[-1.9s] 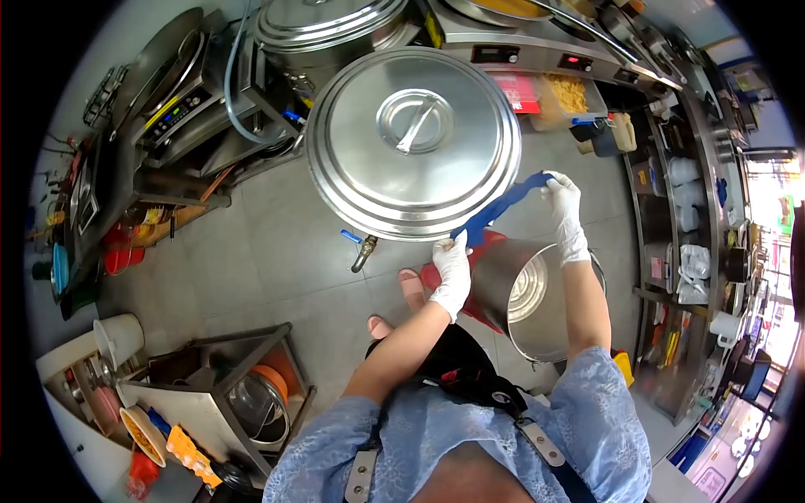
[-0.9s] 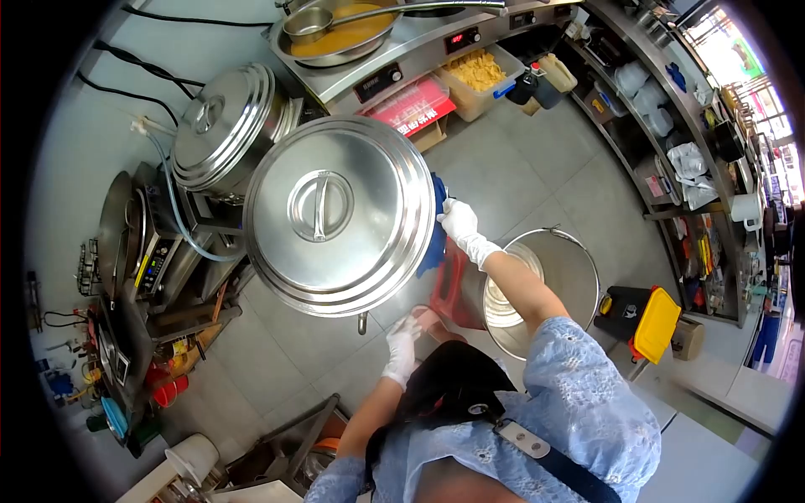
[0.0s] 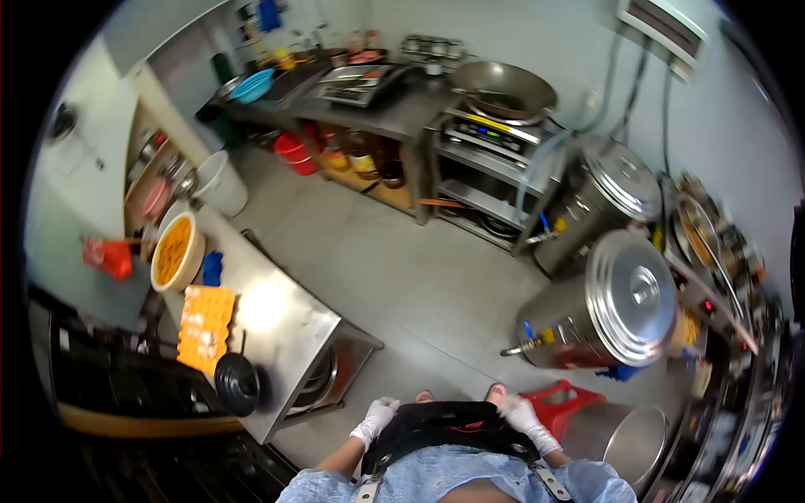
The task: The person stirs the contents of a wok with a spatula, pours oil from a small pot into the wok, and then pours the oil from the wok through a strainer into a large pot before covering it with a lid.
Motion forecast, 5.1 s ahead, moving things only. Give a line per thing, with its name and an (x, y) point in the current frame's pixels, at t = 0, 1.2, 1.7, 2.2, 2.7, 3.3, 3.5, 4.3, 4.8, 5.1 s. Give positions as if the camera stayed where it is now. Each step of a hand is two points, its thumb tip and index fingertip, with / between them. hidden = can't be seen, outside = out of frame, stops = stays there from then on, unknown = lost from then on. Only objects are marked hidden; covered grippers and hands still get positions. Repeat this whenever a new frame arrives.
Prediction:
metal spatula with wooden handle: hidden (484, 92) (484, 92) (484, 92) (484, 92) (484, 92) (484, 92) (484, 92) (489, 90) (516, 83)
left hand: (400, 402)/(399, 407) (317, 209)/(321, 211) (329, 128)/(331, 132) (364, 139)/(366, 144) (432, 67)/(434, 66) (395, 111)/(398, 112) (380, 128)/(384, 130) (347, 151)/(351, 154) (336, 147)/(340, 150) (337, 153)/(340, 156)
right hand: (504, 404)/(502, 406) (429, 179)/(431, 179) (405, 145)/(410, 151) (467, 70)/(475, 65) (551, 105)/(563, 108) (532, 130)/(530, 135) (470, 136)/(471, 141) (451, 127)/(454, 132) (483, 97)/(491, 98) (521, 91)/(525, 95)

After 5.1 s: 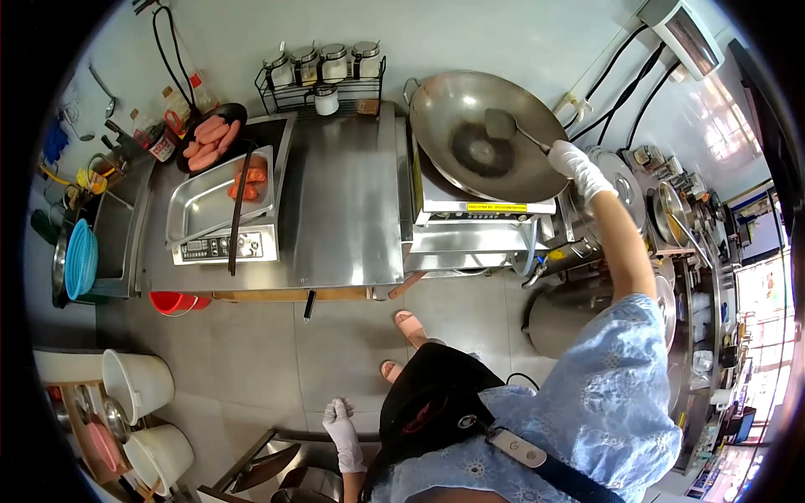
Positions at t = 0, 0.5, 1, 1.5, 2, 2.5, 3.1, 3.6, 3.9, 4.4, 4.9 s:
metal spatula with wooden handle: (533, 140) (529, 152) (506, 102) (298, 111) (98, 206) (74, 218) (108, 244) (114, 247) (316, 192) (521, 169) (510, 125)
left hand: (337, 400)/(344, 398) (340, 351)/(345, 349) (339, 344)/(343, 342) (277, 393)/(282, 392) (207, 452)/(212, 449) (201, 445)/(205, 443) (157, 418)/(162, 418) (159, 368)/(165, 371) (190, 356)/(194, 360) (251, 368)/(250, 368) (267, 366)/(267, 371)
right hand: (548, 159)/(552, 162) (553, 153)/(565, 161) (522, 118)/(538, 127) (330, 76)/(362, 80) (91, 200)/(100, 195) (76, 220)/(78, 217) (112, 243)/(116, 248) (124, 298)/(136, 283) (319, 265)/(349, 246) (519, 178)/(520, 183) (514, 144)/(517, 149)

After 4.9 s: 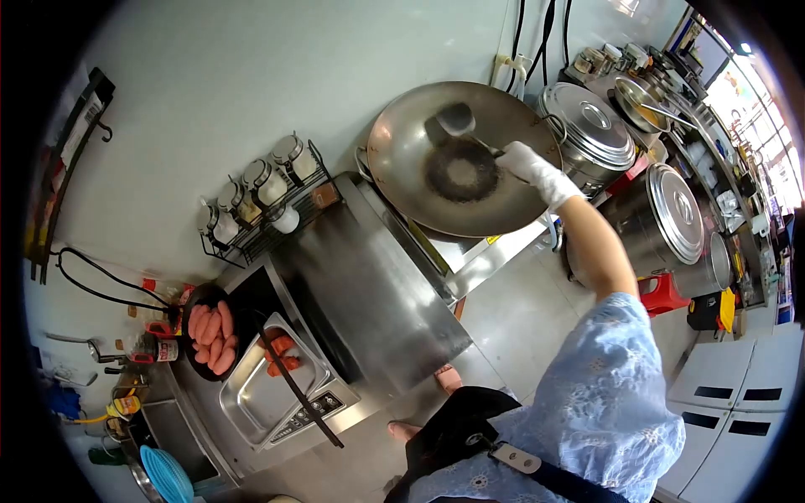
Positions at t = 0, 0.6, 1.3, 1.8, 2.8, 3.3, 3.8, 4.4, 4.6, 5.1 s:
metal spatula with wooden handle: (484, 143) (478, 149) (327, 216) (133, 445) (465, 211) (495, 185) (509, 186) (498, 190) stops
left hand: (399, 467)/(401, 469) (395, 477)/(400, 478) (382, 468)/(388, 467) outside (328, 493)/(333, 493) (392, 471)/(395, 474) (399, 469)/(402, 471) (399, 465)/(392, 466) (402, 463)/(397, 467) (480, 444)/(478, 449)
right hand: (500, 162)/(503, 162) (489, 164)/(495, 168) (361, 257)/(353, 235) (155, 472)/(150, 465) (490, 302)/(501, 267) (533, 226)/(530, 208) (550, 221)/(545, 202) (581, 254)/(584, 246) (563, 249)/(559, 251) (530, 204)/(531, 207)

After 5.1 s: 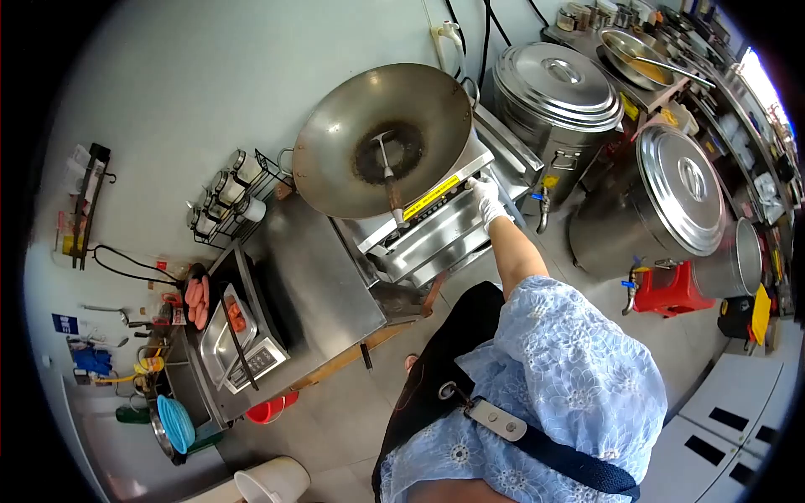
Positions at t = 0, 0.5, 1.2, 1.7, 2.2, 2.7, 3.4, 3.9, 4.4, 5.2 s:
metal spatula with wooden handle: (387, 171) (387, 171) (387, 171) (387, 171) (387, 171) (387, 163) (420, 134) (351, 148) (349, 155) (371, 151)
left hand: (405, 427)/(405, 432) (421, 434)/(421, 440) (421, 431)/(421, 436) (424, 417)/(427, 421) (436, 431)/(438, 433) (427, 421)/(433, 425) (400, 437)/(408, 438) (401, 430)/(407, 431) (400, 424)/(407, 425) (399, 421)/(406, 423)
right hand: (465, 179)/(471, 183) (469, 177)/(468, 182) (481, 174)/(483, 177) (469, 83)/(474, 84) (459, 83)/(465, 85) (395, 197)/(402, 173) (404, 110)/(417, 109) (359, 151)/(364, 159) (357, 157)/(364, 164) (378, 134)/(393, 142)

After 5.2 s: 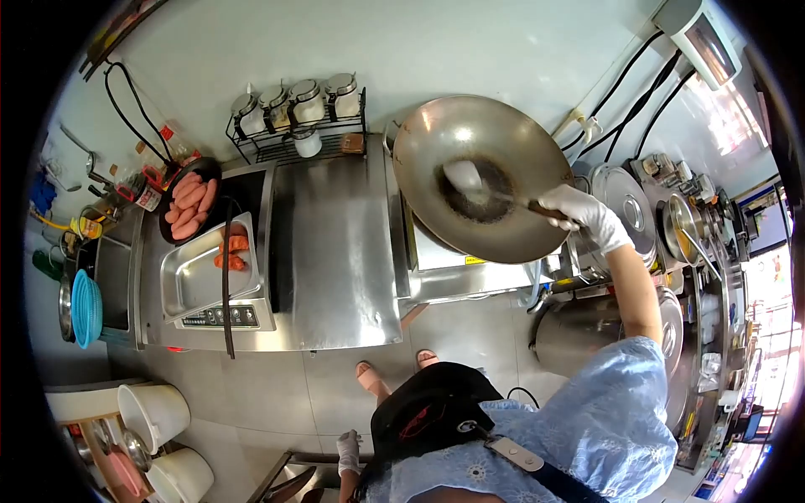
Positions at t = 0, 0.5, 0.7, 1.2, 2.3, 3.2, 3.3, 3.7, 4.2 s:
metal spatula with wooden handle: (506, 197) (475, 202) (465, 183) (502, 184) (536, 192) (646, 348) (590, 365) (569, 246) (581, 212)
left hand: (353, 430)/(358, 433) (354, 430)/(356, 431) (355, 430)/(358, 432) (357, 428)/(360, 431) (362, 436)/(364, 439) (344, 414)/(344, 420) (340, 401)/(339, 406) (351, 399)/(352, 403) (372, 450)/(370, 451)
right hand: (540, 201)/(545, 217) (512, 207)/(513, 222) (499, 196)/(502, 214) (526, 199)/(526, 210) (557, 196)/(565, 206) (617, 373)/(629, 368) (586, 407)/(596, 401) (591, 302)/(601, 289) (617, 217)/(621, 220)

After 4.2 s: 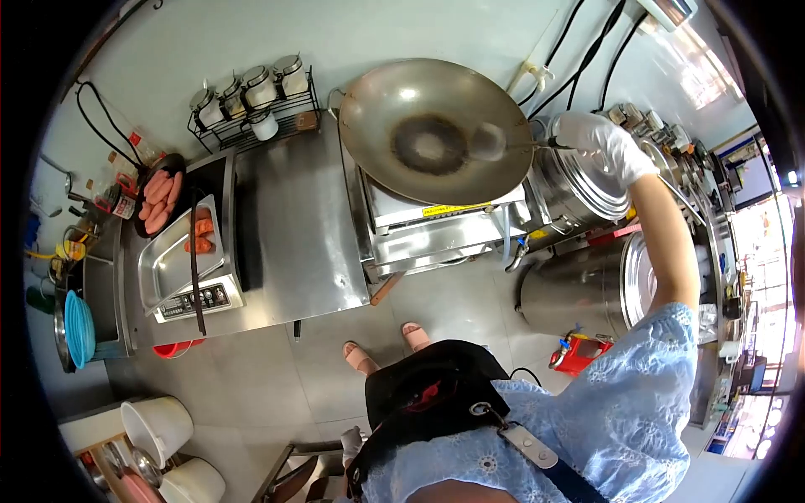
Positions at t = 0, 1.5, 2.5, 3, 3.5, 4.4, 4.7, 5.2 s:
metal spatula with wooden handle: (531, 146) (471, 141) (443, 120) (476, 136) (461, 141) (478, 148) (431, 161) (415, 161)
left hand: (361, 426)/(360, 428) (353, 408)/(356, 409) (369, 408)/(373, 410) (375, 416)/(379, 418) (379, 410)/(382, 411) (363, 408)/(368, 410) (326, 393)/(331, 397) (313, 377)/(319, 381)
right hand: (566, 141)/(573, 146) (496, 158)/(503, 154) (470, 155)/(476, 135) (511, 170)/(508, 151) (501, 167)/(495, 151) (503, 145)/(495, 149) (464, 156)/(454, 167) (448, 159)/(439, 171)

